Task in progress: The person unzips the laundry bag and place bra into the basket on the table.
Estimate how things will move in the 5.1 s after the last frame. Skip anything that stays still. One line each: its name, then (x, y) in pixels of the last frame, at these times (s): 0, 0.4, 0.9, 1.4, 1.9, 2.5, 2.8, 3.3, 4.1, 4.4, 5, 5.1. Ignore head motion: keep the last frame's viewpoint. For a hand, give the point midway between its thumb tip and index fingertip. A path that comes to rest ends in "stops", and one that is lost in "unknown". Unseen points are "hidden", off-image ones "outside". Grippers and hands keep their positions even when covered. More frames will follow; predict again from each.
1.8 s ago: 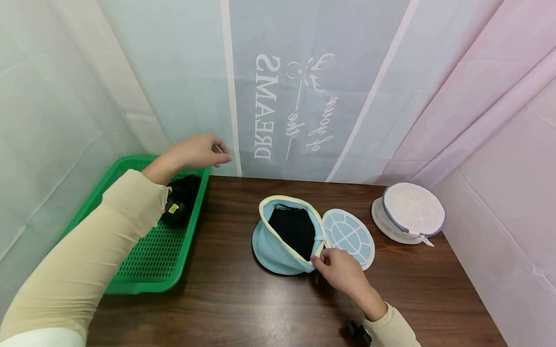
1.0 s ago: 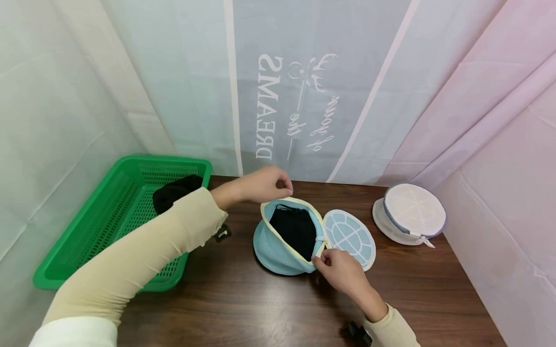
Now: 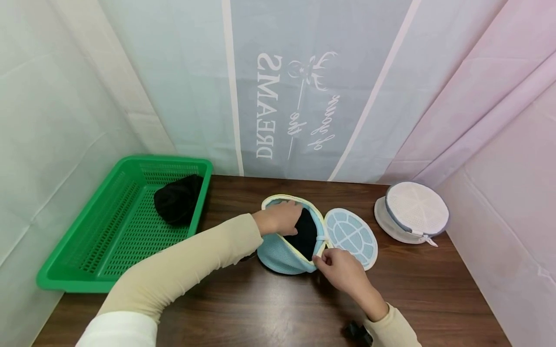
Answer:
black bra: (302, 234) (302, 233) (301, 234) (300, 235) (300, 235) (298, 233) (299, 233) (299, 234) (307, 230) (309, 224) (307, 215) (305, 212)
left hand: (304, 221) (301, 223) (298, 228) (300, 225) (301, 227) (297, 226) (298, 224) (299, 221) (302, 212) (300, 206) (297, 198) (294, 196)

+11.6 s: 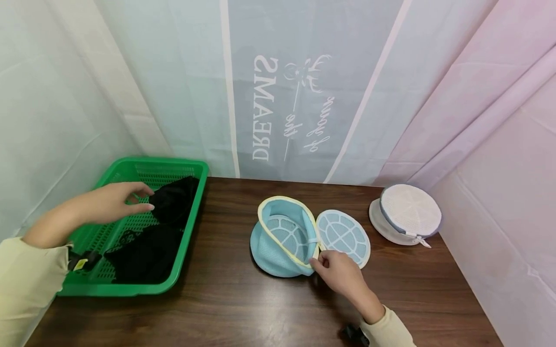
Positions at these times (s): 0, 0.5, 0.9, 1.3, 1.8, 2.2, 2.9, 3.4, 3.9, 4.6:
blue mesh laundry bag with yellow trim: (286, 239) (286, 239) (286, 238) (286, 238) (286, 238) (286, 238) (285, 237) (284, 235) (285, 227) (286, 212)
left hand: (154, 202) (170, 210) (183, 216) (198, 218) (224, 228) (243, 251) (261, 255) (266, 255) (268, 245) (274, 220)
right hand: (320, 269) (323, 260) (322, 258) (322, 260) (321, 261) (320, 262) (313, 263) (308, 257) (309, 249) (308, 232)

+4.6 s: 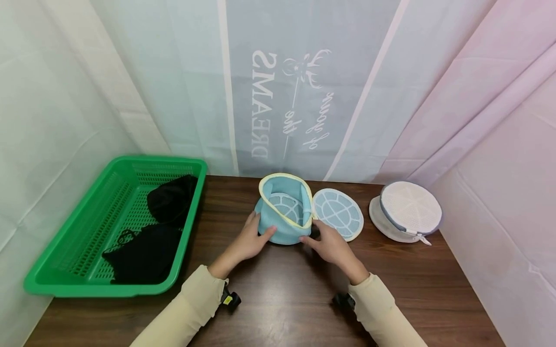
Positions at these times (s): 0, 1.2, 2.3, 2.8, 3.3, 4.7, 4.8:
blue mesh laundry bag with yellow trim: (286, 210) (284, 195) stops
left hand: (273, 219) (275, 203) (271, 205) (271, 205) (270, 206) (262, 209) (261, 212)
right hand: (308, 230) (306, 215) (353, 205) (409, 201) unknown

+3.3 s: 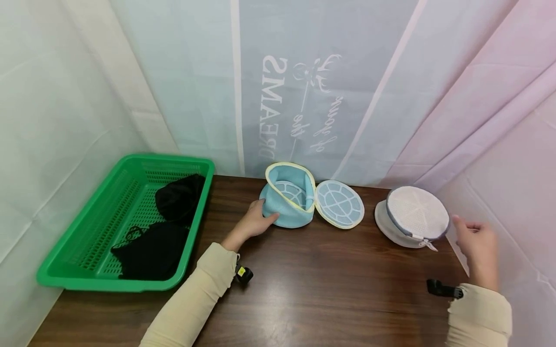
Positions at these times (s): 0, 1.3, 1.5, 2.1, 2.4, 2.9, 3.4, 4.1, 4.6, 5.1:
white mesh laundry bag with gray trim: (414, 216) (414, 223) (413, 224) (402, 234) (390, 240) (367, 246) (336, 247) (310, 249) (302, 248) (299, 248)
left hand: (276, 207) (268, 210) (266, 213) (276, 224) (279, 227) (287, 237) (295, 249) (287, 249) (276, 246) (272, 260)

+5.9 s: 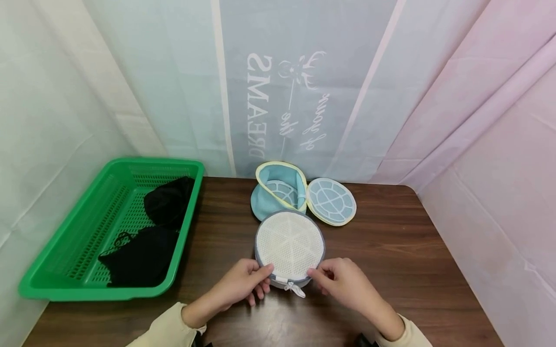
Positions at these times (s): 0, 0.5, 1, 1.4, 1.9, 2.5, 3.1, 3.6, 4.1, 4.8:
left hand: (275, 278) (276, 281) (278, 283) (279, 285) (280, 285) (283, 290) (281, 290) stops
right hand: (317, 284) (298, 298) (298, 296) (302, 295) (305, 296) (305, 298) (308, 299) (309, 300) (317, 297) (331, 289)

